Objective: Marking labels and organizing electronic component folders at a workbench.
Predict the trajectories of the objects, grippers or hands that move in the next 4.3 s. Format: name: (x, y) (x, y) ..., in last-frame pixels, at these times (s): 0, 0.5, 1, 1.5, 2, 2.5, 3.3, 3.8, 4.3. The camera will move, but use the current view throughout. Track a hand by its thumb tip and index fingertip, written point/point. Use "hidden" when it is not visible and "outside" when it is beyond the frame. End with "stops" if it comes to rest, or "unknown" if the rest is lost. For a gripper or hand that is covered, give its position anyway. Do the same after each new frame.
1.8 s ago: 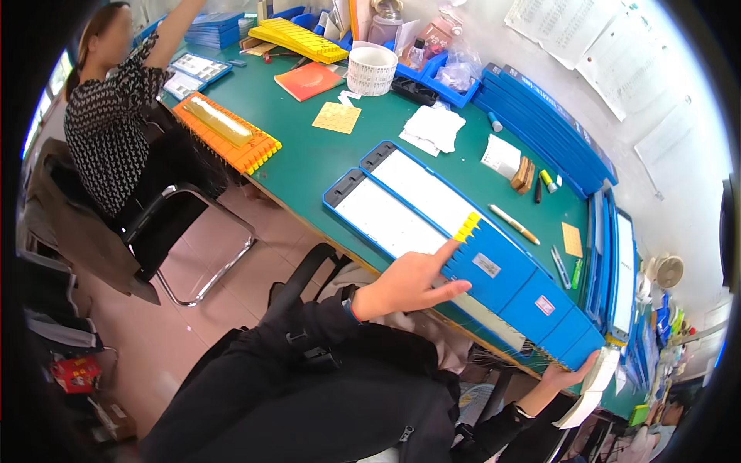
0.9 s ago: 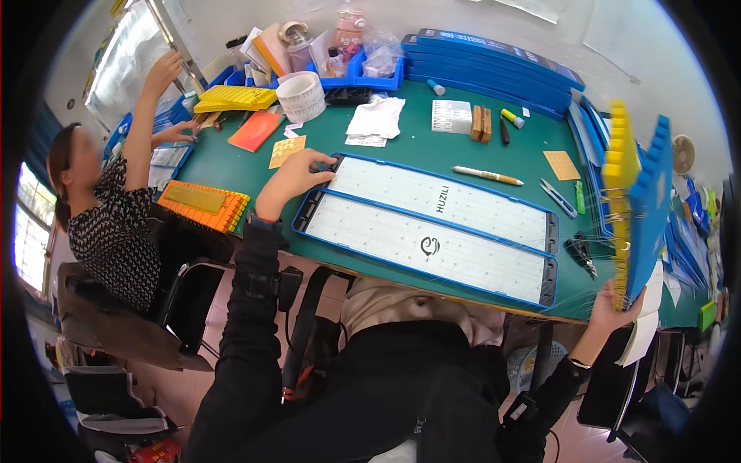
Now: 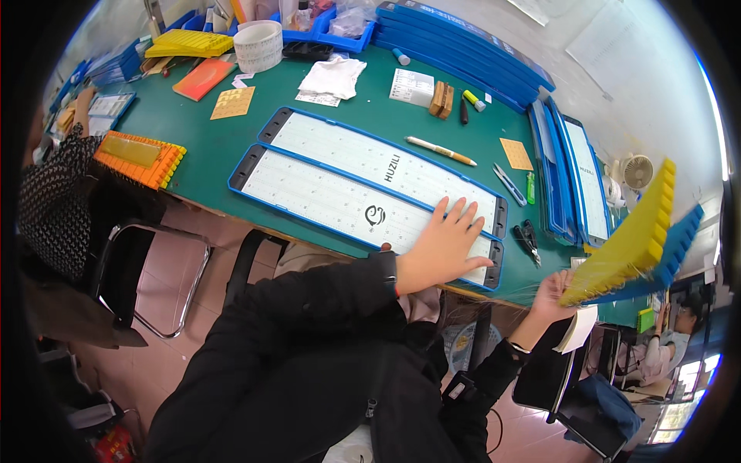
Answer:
yellow foam rig board with hooks: (625, 249) (643, 308) (640, 310) (636, 317) (637, 325) (636, 337) (632, 332) (632, 338) (636, 347)
left hand: (486, 264)/(481, 217) (484, 338)/(496, 325) (452, 292)/(467, 268) (446, 291)/(464, 271) (447, 293)/(468, 275) (443, 288)/(463, 273) (441, 291)/(463, 274) (448, 296)/(471, 279) (442, 292)/(467, 276)
right hand: (586, 293)/(580, 282) (583, 284)/(573, 288) (583, 285)/(574, 287) (583, 287)/(573, 290) (585, 291)/(576, 292) stops

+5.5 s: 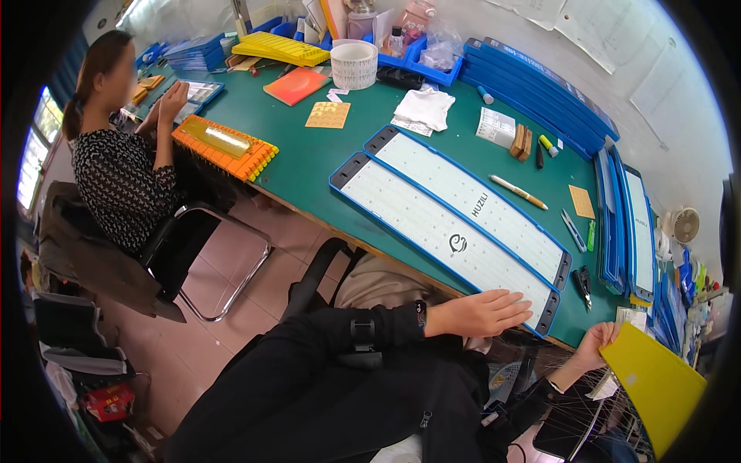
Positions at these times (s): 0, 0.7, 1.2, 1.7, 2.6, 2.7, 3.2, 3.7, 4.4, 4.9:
blue foam rig board: hidden hidden hidden hidden hidden hidden hidden (647, 262) (542, 323) (534, 285)
yellow foam rig board with hooks: (651, 376) (651, 379) (651, 379) (652, 382) (649, 406) (650, 407) (647, 409) (622, 234) (478, 275) (465, 268)
right hand: (625, 341)/(618, 341) (626, 340)/(617, 343) (626, 340)/(617, 343) (626, 341)/(617, 343) (623, 340)/(616, 338) (623, 340)/(616, 339) (620, 343)/(614, 342) (617, 329)/(611, 317) (636, 318)/(630, 298) (636, 345)/(646, 343)

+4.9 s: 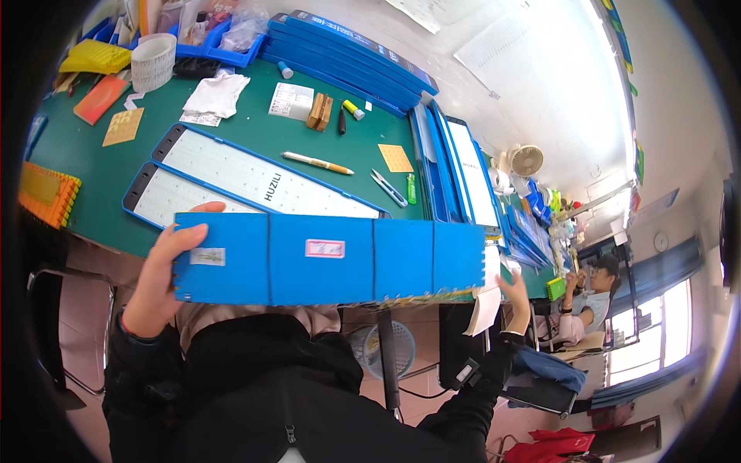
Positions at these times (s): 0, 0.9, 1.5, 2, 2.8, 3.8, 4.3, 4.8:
blue foam rig board: (342, 259) (308, 335) (287, 228) (345, 256) (576, 314) (447, 327) (447, 325) (462, 324)
yellow foam rig board with hooks: (259, 264) (227, 259) (278, 227) (316, 205) (113, 119) (277, 182) (245, 142) (266, 184)
open white notebook: (487, 292) (427, 160) (368, 139) (368, 139) (368, 139) hidden hidden hidden
left hand: (195, 228)/(216, 209) (175, 255)/(196, 236) (148, 205)/(168, 195) (171, 202)/(209, 200) (82, 199)/(91, 174) (96, 204)/(109, 174) (83, 210)/(92, 180) (92, 204)/(104, 180)
right hand: (496, 272)/(507, 266) (455, 153)/(441, 153) (436, 237)/(419, 221) (484, 242)/(468, 230) (555, 359)/(554, 342) (501, 324)/(495, 316) (503, 325)/(495, 319) (501, 330)/(493, 324)

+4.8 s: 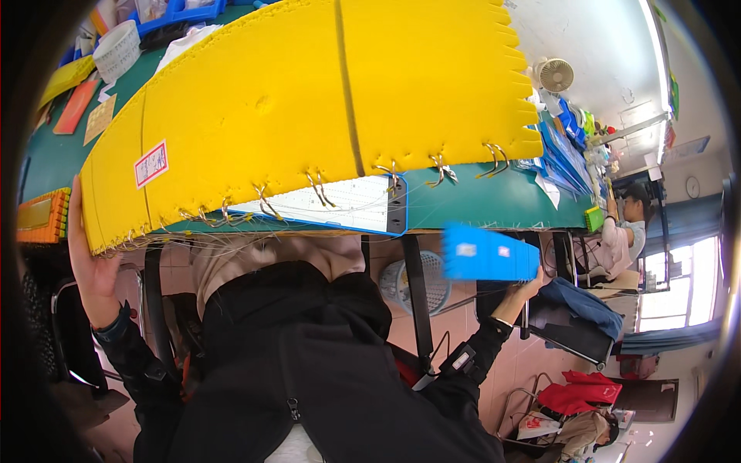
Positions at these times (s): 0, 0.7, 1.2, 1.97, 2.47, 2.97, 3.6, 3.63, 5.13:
blue foam rig board: (500, 257) (490, 254) (494, 256) (487, 308) (465, 272) (481, 219) (472, 212) stops
yellow foam rig board with hooks: (261, 122) (264, 126) (262, 126) (243, 124) (226, 111) (220, 106) (220, 100) (225, 96) (219, 114)
left hand: (81, 201)/(89, 173) (81, 203)/(90, 176) (81, 204)/(89, 177) (84, 204)/(90, 178) (82, 205)/(87, 179) (80, 211)/(82, 182) (84, 212)/(86, 181) (83, 213)/(85, 182) (91, 214)/(87, 182)
right hand: (542, 265)/(533, 257) (542, 262)/(535, 253) (539, 263)/(532, 254) (530, 254)/(523, 238) (528, 225)/(521, 212) (537, 229)/(529, 220) (541, 244)/(544, 238) (541, 244)/(544, 238) (520, 258)/(524, 239)

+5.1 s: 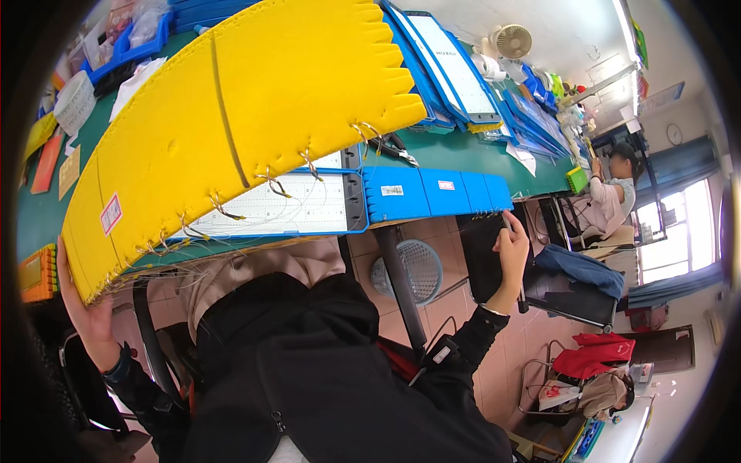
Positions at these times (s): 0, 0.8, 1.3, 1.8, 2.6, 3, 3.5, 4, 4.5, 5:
yellow foam rig board with hooks: (174, 145) (257, 178) hidden (452, 27) hidden outside outside outside outside outside
left hand: (76, 265)/(67, 236) (82, 247)/(95, 223) (52, 199)/(90, 153) (188, 236)/(202, 212) (261, 260)/(263, 237) (263, 265)/(266, 247) (255, 261)/(250, 252) (256, 250)/(249, 242) (271, 260)/(265, 245) (277, 266)/(270, 247)
right hand: (502, 231)/(503, 211) (524, 208)/(504, 182) (556, 114)/(530, 96) (504, 83)/(490, 72) (533, 10)/(517, 1) outside outside (617, 110)/(608, 97) outside outside

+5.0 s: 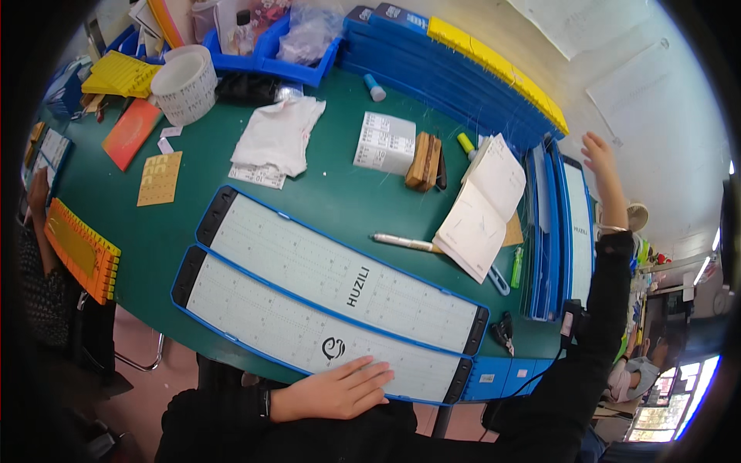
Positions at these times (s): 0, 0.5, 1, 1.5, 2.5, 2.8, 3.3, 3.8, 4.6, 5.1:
white and gold pen: (411, 243) (411, 243) (411, 243) (411, 243) (410, 258) (482, 250) (441, 304) (430, 322) (424, 328) (426, 327)
gold sticker sheet: (159, 179) (159, 179) (159, 179) (159, 179) (197, 190) (354, 327) (372, 315) stops
left hand: (378, 403)/(378, 386) (386, 394)/(371, 374) (396, 403)/(379, 389) (240, 263)/(233, 239) (190, 203)/(188, 176) (342, 350)/(329, 282) (368, 376)/(370, 329) (393, 397)/(384, 348) (398, 404)/(386, 354) (397, 403)/(387, 355)
right hand: (584, 139)/(585, 134) (597, 422)/(600, 394) (433, 365)/(437, 340) (405, 361)/(406, 333) (429, 266)/(426, 253) (476, 268)/(480, 256) (419, 291)/(414, 271) (390, 318)/(395, 313) (382, 325)/(390, 319) (386, 324)/(396, 320)

